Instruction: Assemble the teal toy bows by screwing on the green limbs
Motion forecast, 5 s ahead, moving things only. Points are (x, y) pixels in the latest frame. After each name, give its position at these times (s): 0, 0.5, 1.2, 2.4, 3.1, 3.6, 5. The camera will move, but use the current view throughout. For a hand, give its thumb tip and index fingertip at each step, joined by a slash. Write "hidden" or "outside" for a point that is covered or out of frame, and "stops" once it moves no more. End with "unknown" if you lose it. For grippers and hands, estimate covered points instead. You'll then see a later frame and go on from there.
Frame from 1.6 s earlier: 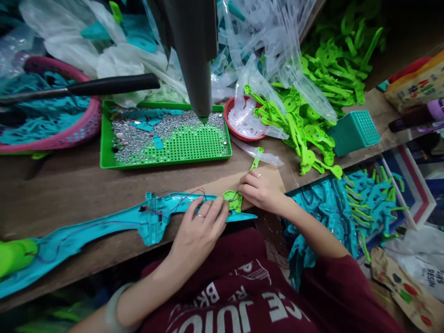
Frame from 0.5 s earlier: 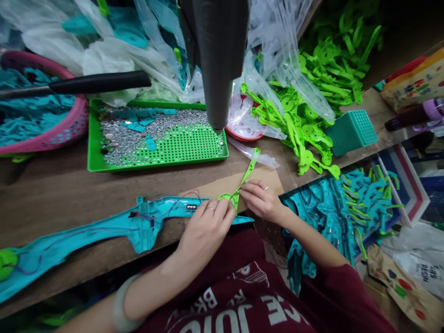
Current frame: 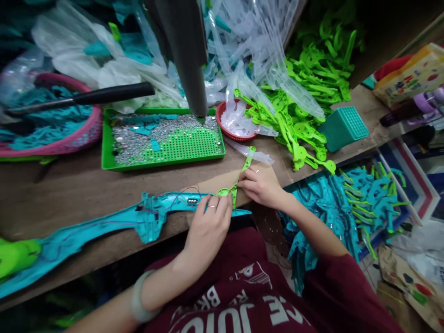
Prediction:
green limb inner half: (239, 179) (248, 165) (243, 175) stops
clear plastic blade insert: (253, 153) (253, 153) (242, 188) (218, 198) (223, 192) (271, 165) (270, 157)
left hand: (222, 211)/(231, 195) (224, 217)/(228, 201) (223, 218)/(231, 200) (178, 188)/(184, 195) (223, 221)/(219, 210) (218, 212)/(228, 197) (220, 210)/(227, 198)
right hand: (243, 187)/(238, 189) (200, 190)/(196, 189) (258, 181)/(252, 179) (242, 209)/(235, 203) (240, 206)/(234, 204) (262, 178)/(257, 180) (242, 200)/(231, 194)

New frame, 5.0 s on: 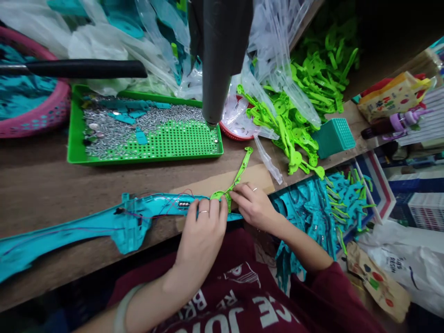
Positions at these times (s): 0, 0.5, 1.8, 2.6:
clear plastic blade insert: (268, 160) (264, 154) (285, 163) (243, 180)
left hand: (215, 215)/(222, 201) (214, 215)/(222, 199) (209, 216)/(220, 201) (210, 219)/(215, 207)
right hand: (237, 203)/(225, 196) (270, 163)/(272, 156) (274, 165)/(273, 166) (232, 191)/(237, 189)

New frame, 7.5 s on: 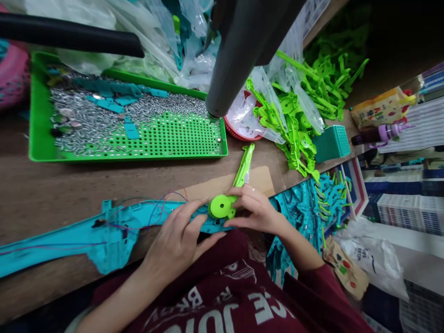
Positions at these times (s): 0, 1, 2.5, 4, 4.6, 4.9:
teal toy bow body: (113, 234) (114, 234) (109, 237) (104, 227) (96, 232) (96, 232)
clear plastic blade insert: (246, 173) (246, 173) (245, 181) (254, 190) (244, 190) (244, 190)
green limb cover with round hub: (236, 185) (234, 186) (237, 187) (246, 189) (236, 195) (235, 195)
gray electric screwdriver: (246, 46) (246, 46) (246, 46) (246, 46) (247, 61) (266, 43)
left hand: (217, 228)/(211, 217) (218, 228)/(211, 217) (207, 231)/(226, 219) (239, 202)/(234, 204) (226, 184)/(216, 186) (208, 143)/(215, 144)
right hand: (223, 230)/(233, 214) (224, 228)/(224, 210) (236, 230)/(229, 211) (265, 157)/(250, 166) (232, 102)/(218, 85) (223, 36)/(216, 19)

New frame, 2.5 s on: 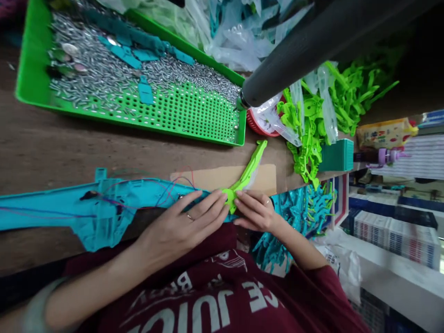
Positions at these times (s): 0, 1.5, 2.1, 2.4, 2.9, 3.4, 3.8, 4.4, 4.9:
teal toy bow body: (103, 209) (101, 197) (94, 203) (94, 203) (94, 203) (103, 203) (87, 214) (88, 209) (85, 212)
clear plastic blade insert: (252, 176) (259, 188) (250, 185) (250, 185) (250, 185) (250, 188) (243, 193) stops
green limb cover with round hub: (243, 180) (253, 184) (244, 189) (242, 188) stops
gray electric screwdriver: (319, 44) (319, 44) (300, 49) (325, 34) (329, 73) (292, 94) (328, 103) (320, 141) (320, 146)
left hand: (208, 221)/(229, 211) (244, 197)/(238, 198) (239, 176)/(225, 175) (228, 128)/(232, 132) (231, 113)/(232, 100) (233, 233)/(238, 216) (217, 225)/(234, 205) (213, 229)/(233, 207) (213, 229)/(233, 207)
right hand: (235, 223)/(233, 204) (282, 157)/(263, 162) (297, 91)/(276, 67) (317, 10)/outside (297, 55)/(299, 36) (265, 78)/(267, 75) (305, 82)/(301, 74) (301, 132)/(303, 125) (292, 145)/(294, 132)

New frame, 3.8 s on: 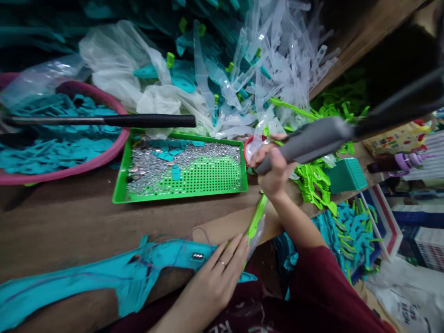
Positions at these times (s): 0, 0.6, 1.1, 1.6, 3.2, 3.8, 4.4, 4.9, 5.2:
teal toy bow body: (138, 273) (139, 268) (137, 271) (139, 272) (143, 271) (146, 268) (146, 268) (149, 262) (150, 262)
clear plastic blade insert: (257, 231) (257, 231) (258, 228) (257, 223) (255, 225) (256, 216) (257, 217) (259, 213) (258, 211)
green limb cover with round hub: (253, 227) (252, 224) (253, 224) (250, 220) (248, 222) (248, 217) (249, 220) (251, 219) (251, 216)
gray electric screwdriver: (305, 145) (312, 171) (310, 178) (279, 143) (308, 198) (277, 144) (305, 149) (305, 288) (307, 296)
left hand: (236, 271)/(249, 246) (233, 275)/(248, 248) (233, 275)/(248, 249) (235, 263)/(247, 243) (233, 260)/(242, 241) (233, 257)/(243, 240) stops
right hand: (274, 149)/(273, 139) (289, 173)/(291, 165) (283, 186)/(284, 173) (243, 154)/(246, 144) (285, 213)/(267, 182) (246, 154)/(248, 144) (270, 154)/(268, 140) (277, 286)/(276, 248) unknown

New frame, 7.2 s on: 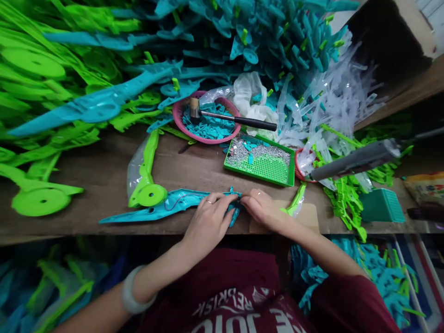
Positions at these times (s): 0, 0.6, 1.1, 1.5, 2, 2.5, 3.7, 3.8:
left hand: (232, 209)/(237, 199) (237, 201)/(243, 198) (237, 209)/(237, 198) (230, 210)/(230, 205) (232, 212)/(231, 210) (235, 209)/(240, 200) (210, 198)/(214, 195) (202, 196)/(204, 198)
right hand: (244, 205)/(240, 203) (246, 210)/(243, 208) (246, 205)/(241, 201) (247, 204)/(241, 201) (248, 198)/(246, 202) (249, 205)/(244, 207) (253, 195)/(252, 198) (253, 194)/(252, 198)

